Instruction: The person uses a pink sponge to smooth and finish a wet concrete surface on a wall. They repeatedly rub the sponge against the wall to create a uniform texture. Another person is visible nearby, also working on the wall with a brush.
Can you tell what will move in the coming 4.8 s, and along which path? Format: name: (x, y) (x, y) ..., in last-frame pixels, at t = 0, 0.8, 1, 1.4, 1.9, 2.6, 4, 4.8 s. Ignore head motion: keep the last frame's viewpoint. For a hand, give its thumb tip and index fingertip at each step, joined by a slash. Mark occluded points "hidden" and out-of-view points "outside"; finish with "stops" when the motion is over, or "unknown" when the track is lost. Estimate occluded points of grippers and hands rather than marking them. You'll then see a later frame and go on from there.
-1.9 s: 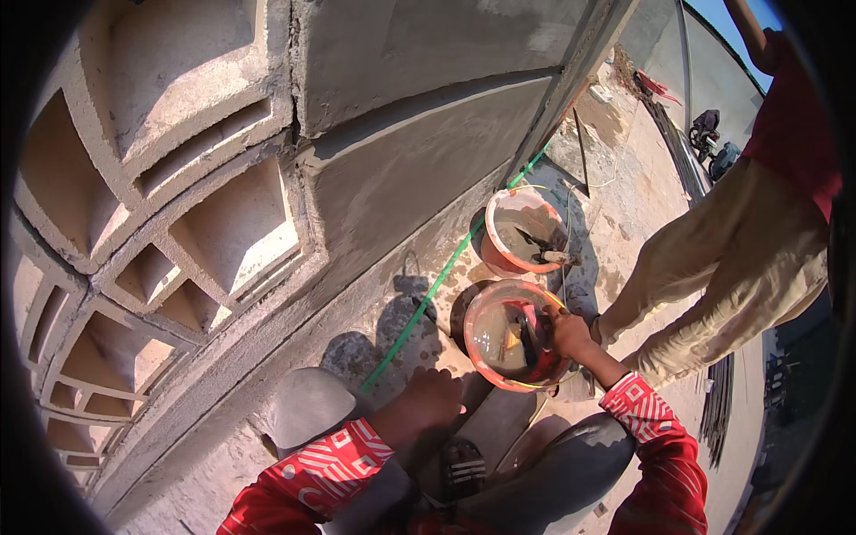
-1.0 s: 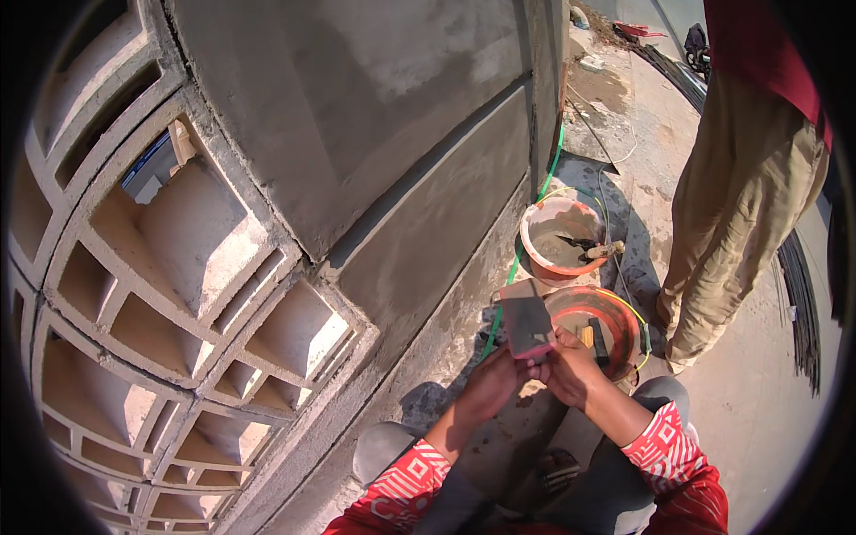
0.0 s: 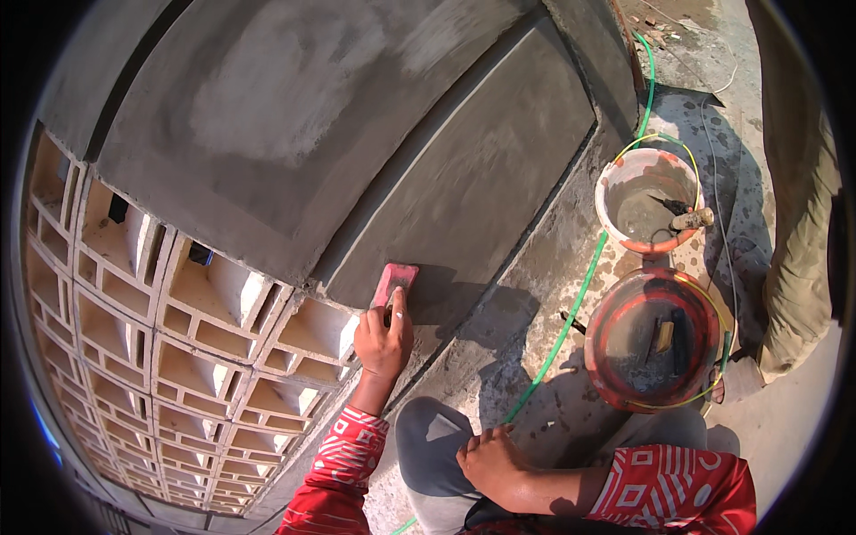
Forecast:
pink sponge float: (392, 293) (419, 232) (393, 224) (404, 205) (388, 284) (360, 304) (401, 270) (397, 210)
left hand: (396, 310)/(397, 288) (418, 255)/(418, 232) (403, 237)/(400, 217) (414, 220)/(409, 201) (393, 300)/(393, 281) (368, 318)/(365, 305) (408, 285)/(409, 268) (406, 224)/(404, 211)
right hand: (482, 461)/(474, 447) (485, 463)/(480, 442) (493, 464)/(491, 444) (489, 457)/(486, 439) (485, 445)/(480, 431) (489, 443)/(482, 428) (477, 469)/(468, 446) (502, 451)/(503, 426)

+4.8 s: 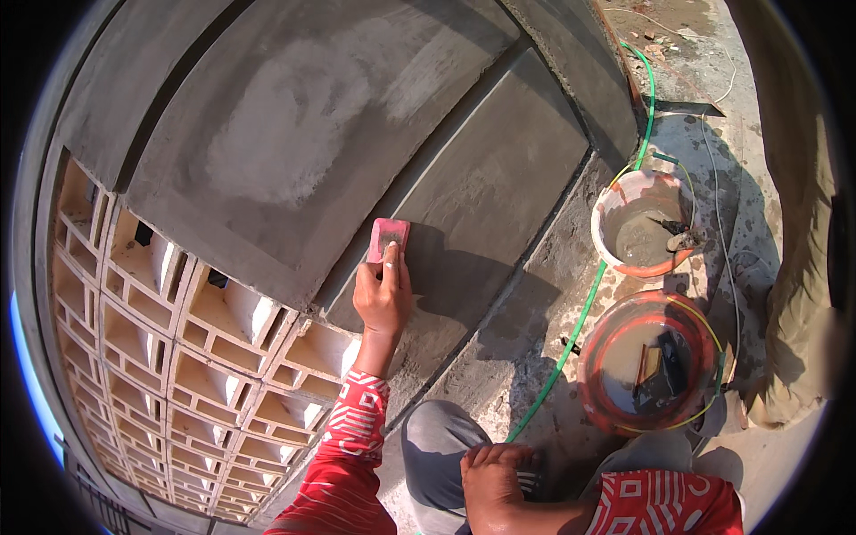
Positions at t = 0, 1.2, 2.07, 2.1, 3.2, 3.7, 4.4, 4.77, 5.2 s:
pink sponge float: (388, 245) (617, 335) (410, 221) (421, 210) (457, 182) (470, 138) (443, 164) (406, 198) (461, 187)
left hand: (397, 258)/(394, 246) (608, 359)/(612, 345) (431, 235)/(431, 222) (433, 229)/(434, 216) (468, 199)/(468, 193) (474, 164)/(472, 161) (455, 193)/(454, 186) (429, 218)/(430, 209) (467, 209)/(469, 197)
right hand: (483, 470)/(487, 447) (525, 451)/(529, 432) (530, 472)/(535, 459) (530, 473)/(535, 459) (522, 463)/(524, 451) (516, 465)/(519, 450) (511, 477)/(514, 461) (516, 474)/(514, 459) (520, 468)/(517, 454)

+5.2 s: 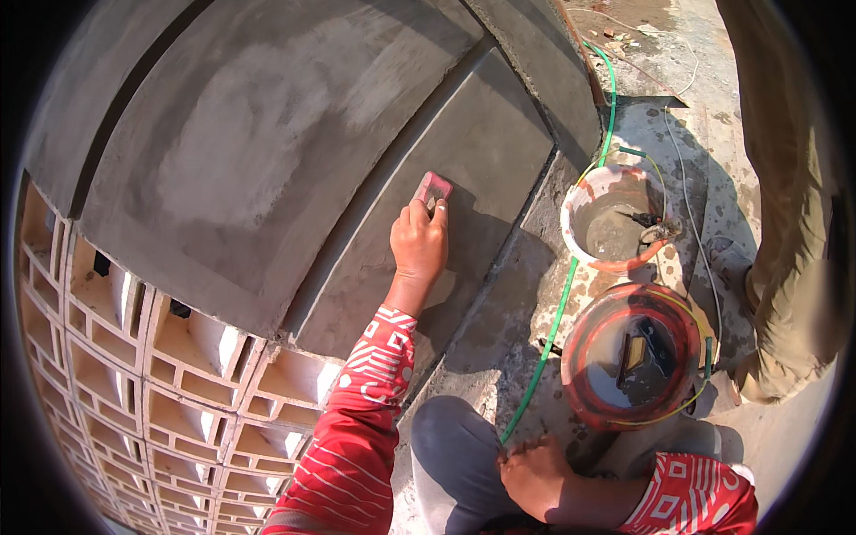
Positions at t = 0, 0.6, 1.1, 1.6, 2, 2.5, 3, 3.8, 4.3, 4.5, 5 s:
pink sponge float: (429, 194) (462, 276) (414, 269) (416, 241) (405, 271) (377, 264) (394, 257) (427, 226) (455, 238) (399, 212) hidden
left hand: (437, 217)/(438, 204) (463, 295)/(464, 290) (421, 282)/(426, 277) (422, 255)/(427, 250) (413, 287)/(415, 282) (385, 290)/(388, 281) (403, 271)/(404, 265) (434, 247)/(438, 236) (467, 261)/(465, 251) (417, 235)/(414, 225) (635, 372)/(635, 359)

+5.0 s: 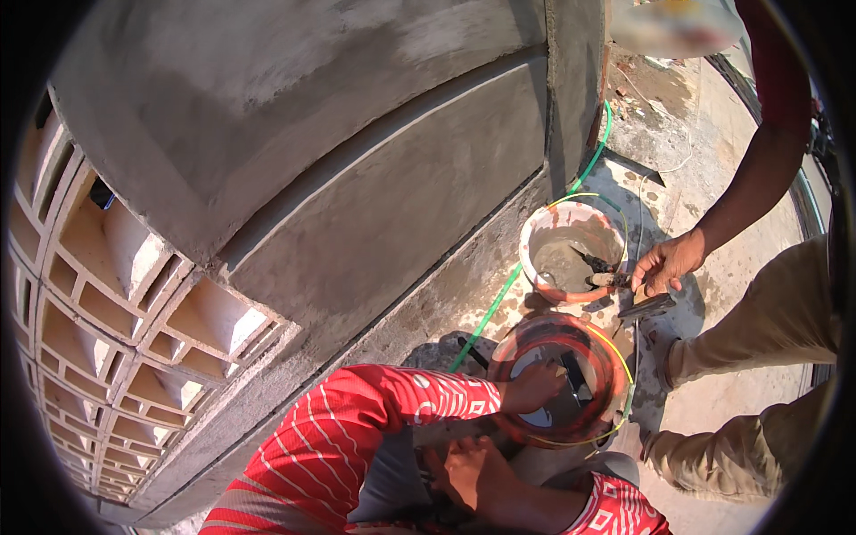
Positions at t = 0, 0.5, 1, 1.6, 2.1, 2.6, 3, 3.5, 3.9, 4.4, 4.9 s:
pink sponge float: hidden hidden hidden (464, 363) (428, 333) (355, 312) (381, 303) (350, 283) (325, 286) (310, 313) (371, 299)
left hand: (555, 395)/(557, 384) (551, 375)/(558, 363) (558, 371)/(555, 364) (458, 359)/(459, 349) (388, 347)/(417, 324) (350, 347)/(383, 336) (400, 472)/(404, 458) (161, 405)/(154, 400) (91, 348)/(91, 341) (83, 290)/(79, 276) (75, 295)/(71, 285)
right hand: (446, 482)/(447, 461) (459, 485)/(465, 471) (443, 469)/(447, 434) (397, 424)/(424, 372) (454, 353)/(446, 326) (355, 341)/(363, 296) (388, 318)/(396, 292) (351, 292)/(357, 268) (324, 298)/(329, 276) (308, 334)/(310, 312) (365, 302)/(377, 283)

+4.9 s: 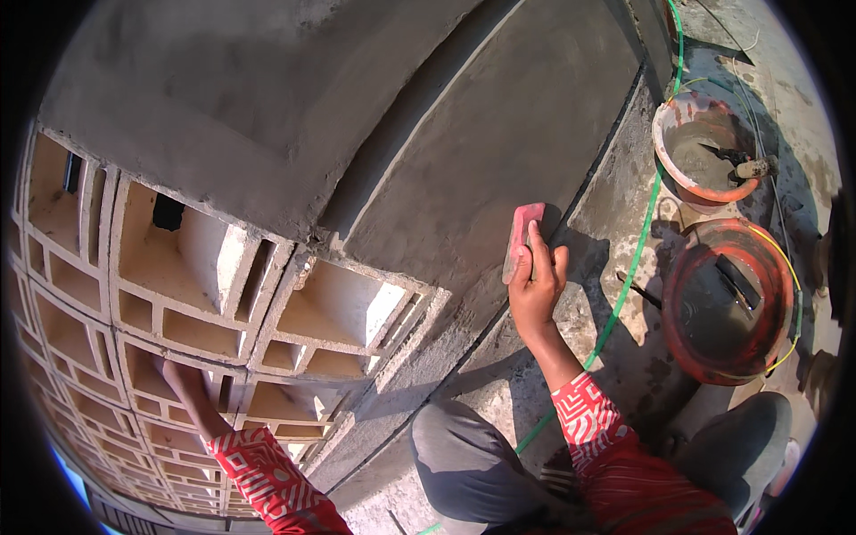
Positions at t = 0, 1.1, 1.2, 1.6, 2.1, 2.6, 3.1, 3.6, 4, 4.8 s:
pink sponge float: (523, 242) (465, 273) (462, 267) (411, 262) (482, 297) (470, 280) (431, 258) (475, 265) (431, 251) hidden
right hand: (516, 248)/(526, 222) (470, 292)/(458, 270) (466, 294)/(454, 272) (437, 295)/(411, 273) (475, 308)/(464, 290) (467, 295)/(453, 278) (453, 286)/(429, 272) (477, 281)/(460, 272) (447, 270)/(422, 263) (708, 294)/(710, 301)

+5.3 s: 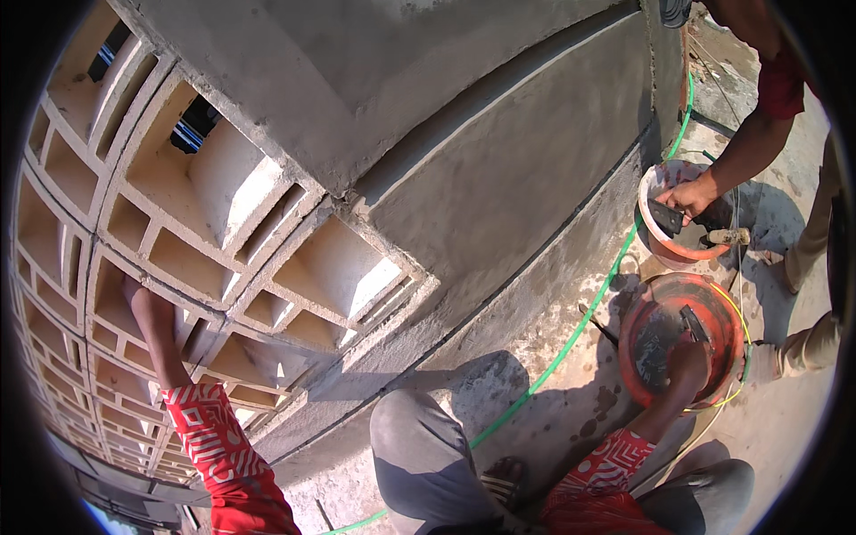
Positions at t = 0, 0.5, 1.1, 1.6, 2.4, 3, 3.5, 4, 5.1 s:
pink sponge float: hidden (702, 338) (466, 267) (433, 194) (386, 217) (400, 228) (415, 255) (374, 250) (588, 291)
right hand: (689, 340)/(695, 351) (705, 335)/(714, 343) (461, 281)/(472, 252) (424, 213)/(434, 171) (397, 239)/(402, 201) (402, 253)/(390, 221) (410, 269)/(406, 241) (407, 261)/(366, 258) (598, 293)/(582, 272)

